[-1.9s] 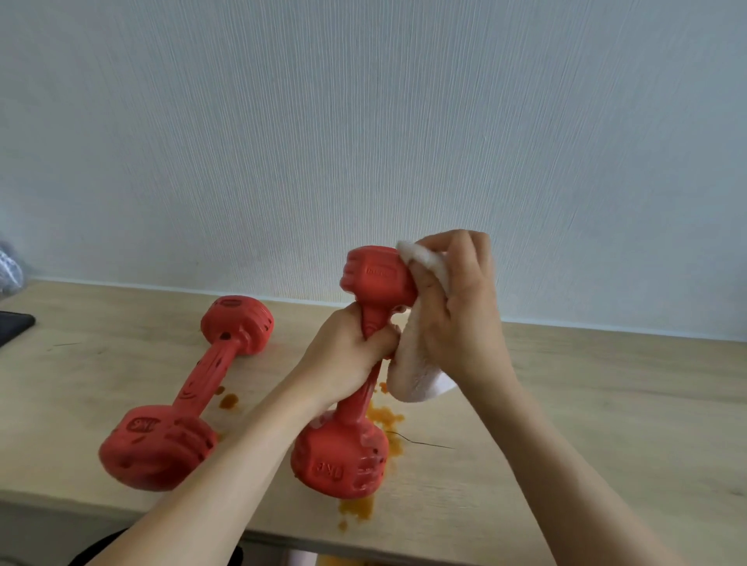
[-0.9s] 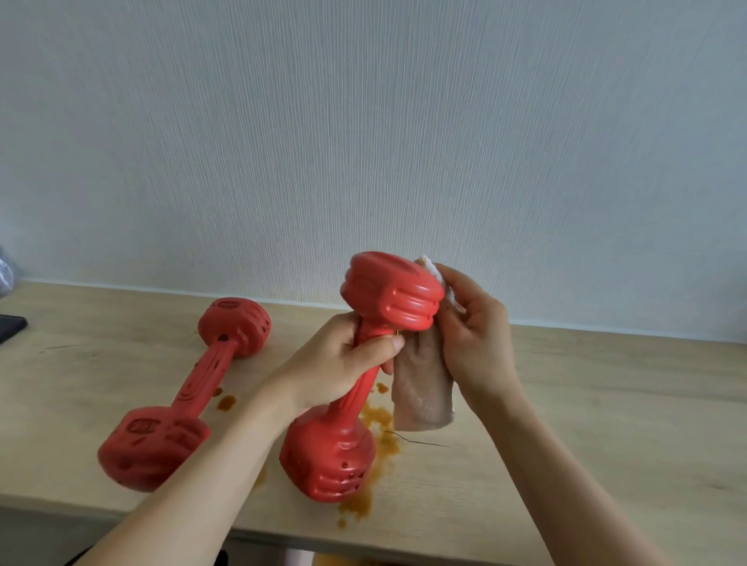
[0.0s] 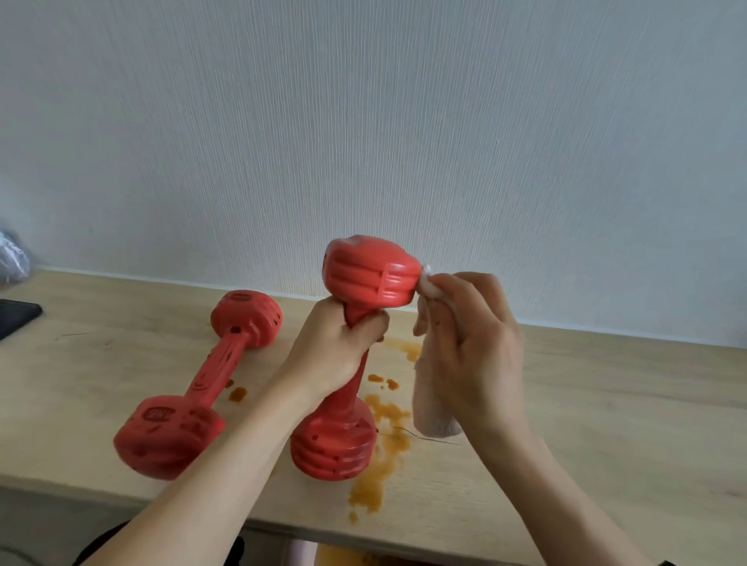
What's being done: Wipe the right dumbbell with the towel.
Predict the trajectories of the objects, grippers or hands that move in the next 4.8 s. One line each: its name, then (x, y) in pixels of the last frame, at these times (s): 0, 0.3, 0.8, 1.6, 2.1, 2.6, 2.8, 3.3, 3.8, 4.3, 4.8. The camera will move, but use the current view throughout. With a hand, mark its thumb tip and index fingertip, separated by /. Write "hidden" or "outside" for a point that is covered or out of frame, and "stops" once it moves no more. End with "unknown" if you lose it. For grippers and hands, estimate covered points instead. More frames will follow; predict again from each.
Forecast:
white towel: (428, 368) (422, 365) (434, 367) (418, 359) (408, 369) (408, 363) (428, 357) (451, 358) (421, 364) (425, 364) (421, 354)
left hand: (383, 312)/(381, 333) (382, 311)/(383, 329) (390, 310)/(385, 332) (385, 308)/(384, 326) (381, 302)/(382, 321) (380, 307)/(386, 322) (387, 316)/(390, 334) (410, 306)/(382, 322) (387, 307)/(374, 319) (381, 309)/(370, 330) (391, 314)/(381, 337)
right hand: (443, 295)/(426, 277) (439, 295)/(423, 266) (445, 293)/(429, 277) (431, 294)/(421, 277) (393, 290)/(378, 271) (407, 279)/(395, 259) (430, 272)/(420, 267) (450, 274)/(435, 278) (421, 286)/(420, 276) (429, 288)/(424, 280) (427, 268)/(421, 269)

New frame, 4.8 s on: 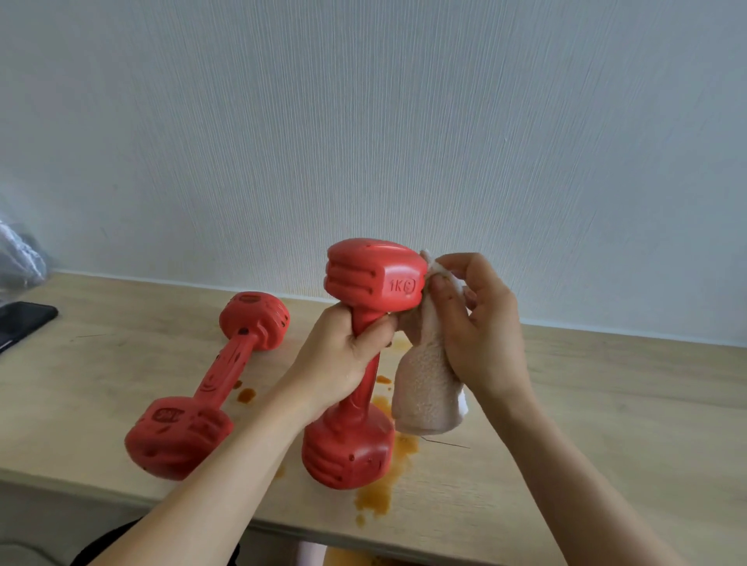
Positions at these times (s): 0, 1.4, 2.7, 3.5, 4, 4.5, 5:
red dumbbell: (362, 363) (374, 364) (374, 362) (373, 362) (380, 362) (383, 372) (390, 374)
white towel: (427, 356) (445, 378) (486, 298) (450, 348) (439, 351) (474, 347) (488, 353)
left hand: (397, 315)/(387, 339) (407, 310)/(399, 337) (403, 313)/(383, 346) (404, 322)/(376, 342) (417, 324)/(387, 347) (417, 342)/(389, 349) (427, 353)/(406, 362)
right hand: (433, 269)/(427, 270) (447, 291)/(431, 292) (482, 220)/(465, 203) (444, 253)/(422, 249) (377, 250)/(351, 251) (392, 232)/(369, 255) (448, 238)/(447, 278)

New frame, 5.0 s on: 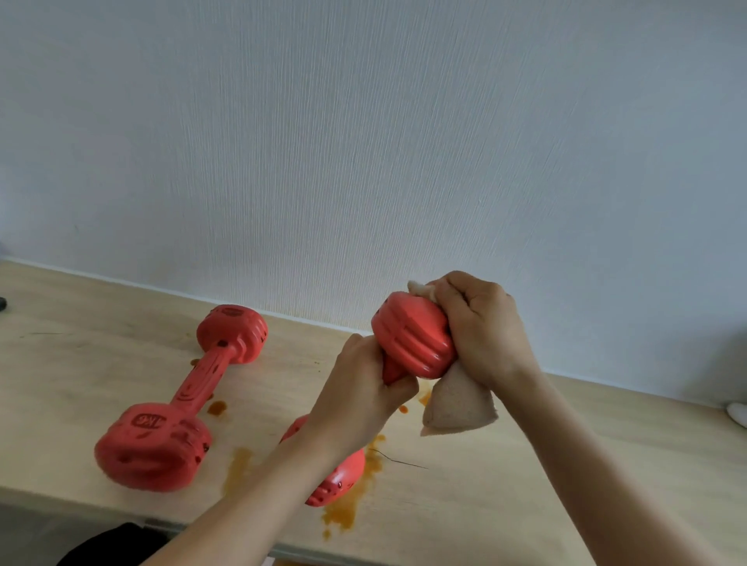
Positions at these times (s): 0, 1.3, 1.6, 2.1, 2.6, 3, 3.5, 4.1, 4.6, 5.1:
red dumbbell: (371, 394) (375, 379) (374, 376) (386, 392) (390, 401) (387, 403) (389, 408) (391, 411) (388, 404) (381, 418)
white towel: (459, 380) (441, 353) (425, 354) (442, 351) (420, 336) (436, 346) (444, 357) (449, 365) (441, 359) (438, 374)
left hand: (405, 378)/(387, 384) (412, 362)/(386, 370) (407, 346)/(406, 362) (430, 397)/(417, 369) (422, 396)/(425, 392) (411, 399)/(408, 381) (413, 405)/(408, 389) (415, 418)/(408, 398) (419, 423)/(386, 387) (399, 439)/(395, 419)
right hand: (433, 279)/(430, 313) (437, 358)/(427, 280) (404, 280)/(393, 278) (430, 347)/(453, 286) (398, 324)/(434, 274) (411, 344)/(448, 296) (414, 371)/(439, 301) (414, 381)/(433, 316) (415, 362)/(435, 313) (408, 370)/(431, 323)

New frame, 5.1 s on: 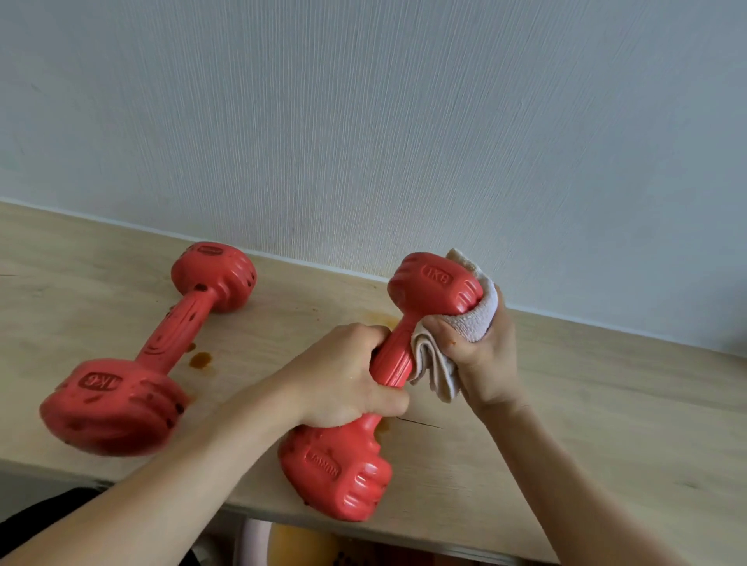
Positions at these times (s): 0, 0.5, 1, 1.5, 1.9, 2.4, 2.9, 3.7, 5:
red dumbbell: (388, 376) (391, 363) (396, 371) (416, 352) (423, 340) (428, 335) (430, 337) (462, 332) (422, 376)
white towel: (458, 326) (460, 315) (447, 328) (475, 307) (463, 319) (442, 345) (458, 360) (464, 389) (439, 364)
left hand: (410, 400)/(405, 378) (427, 394)/(398, 354) (416, 403)/(411, 379) (451, 412)/(404, 371) (430, 378)/(416, 371) (441, 385)/(418, 378) (440, 390)/(426, 376) (425, 374)/(443, 345) (456, 313)/(472, 341)
right hand: (423, 321)/(450, 265) (427, 309)/(462, 262) (425, 301)/(430, 286) (444, 282)/(486, 255) (446, 286)/(437, 274) (410, 336)/(413, 327) (410, 366)/(433, 347) (433, 352)/(453, 334) (454, 349)/(428, 337)

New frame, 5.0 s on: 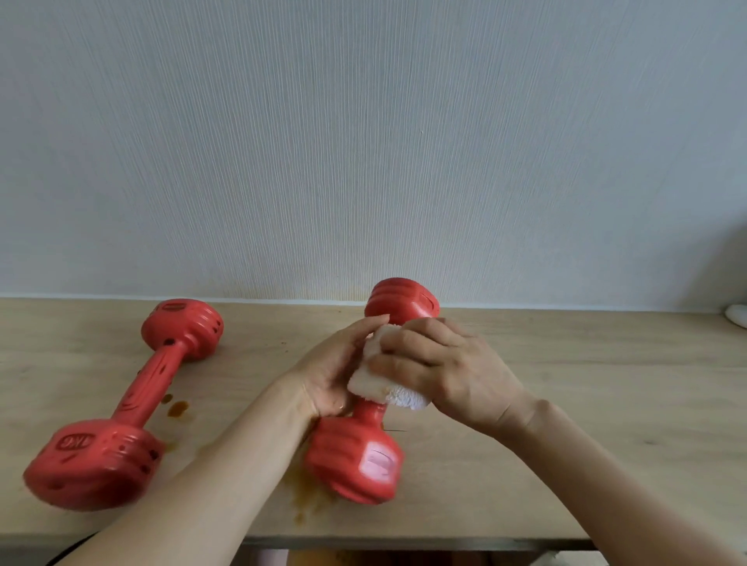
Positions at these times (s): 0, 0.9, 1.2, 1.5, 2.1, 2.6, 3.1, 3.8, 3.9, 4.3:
red dumbbell: (376, 385) (351, 361) (356, 367) (358, 367) (364, 368) (359, 372) stops
white towel: (385, 371) (414, 298) (419, 311) (417, 304) (424, 306) (411, 310) (419, 326) (417, 315) (417, 317) (402, 320)
left hand: (397, 322)/(416, 345) (376, 300)/(377, 317) (386, 312)/(379, 338) (387, 313)/(378, 338) (393, 316)/(388, 339) (387, 321)/(390, 338) (381, 319)/(384, 335) (393, 323)/(391, 338) stops
right hand: (397, 355)/(371, 349) (406, 289)/(400, 252) (416, 283)/(412, 271) (414, 291)/(408, 271) (420, 293)/(414, 243) (406, 298)/(394, 254) (413, 287)/(402, 268) (424, 282)/(410, 265) (426, 283)/(412, 266) (408, 297)/(392, 275)

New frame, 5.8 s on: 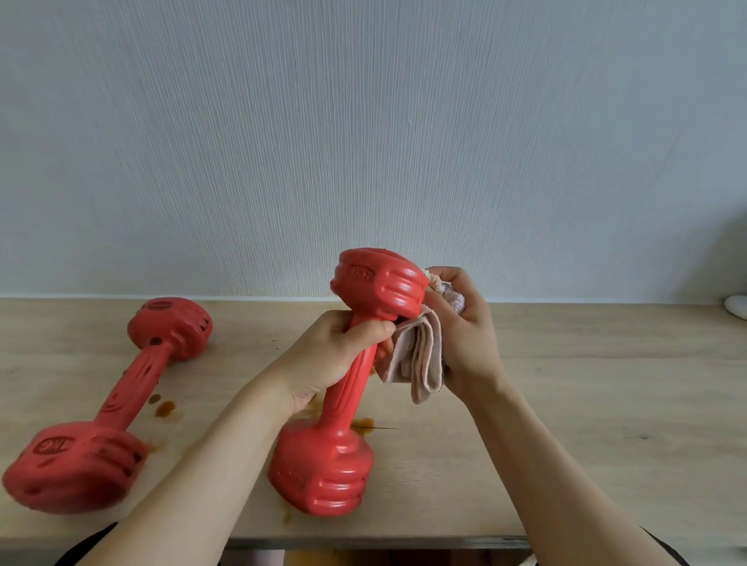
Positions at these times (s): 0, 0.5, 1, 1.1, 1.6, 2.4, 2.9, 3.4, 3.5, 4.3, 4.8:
red dumbbell: (351, 378) (330, 374) (334, 374) (337, 376) (337, 375) (342, 374) (366, 355) (326, 354) (335, 357) (344, 360) (337, 359)
white towel: (418, 338) (388, 326) (398, 333) (403, 337) (398, 342) (382, 315) (418, 331) (374, 314) (386, 312) (383, 306) (401, 331)
left hand: (406, 336)/(395, 349) (364, 315)/(349, 341) (365, 324)/(351, 343) (370, 327)/(357, 346) (365, 318)/(359, 342) (370, 317)/(369, 337) (407, 306)/(401, 326) (358, 299)/(348, 322) (362, 305)/(351, 331) (377, 299)/(370, 327) (368, 305)/(368, 326)
right hand: (414, 282)/(421, 283) (381, 275)/(378, 271) (395, 276)/(391, 272) (405, 279)/(402, 277) (394, 288)/(389, 282) (369, 267)/(369, 267) (421, 268)/(417, 271) (369, 263)/(365, 255) (382, 258)/(380, 256) (374, 261)/(374, 260) (406, 268)/(403, 271)

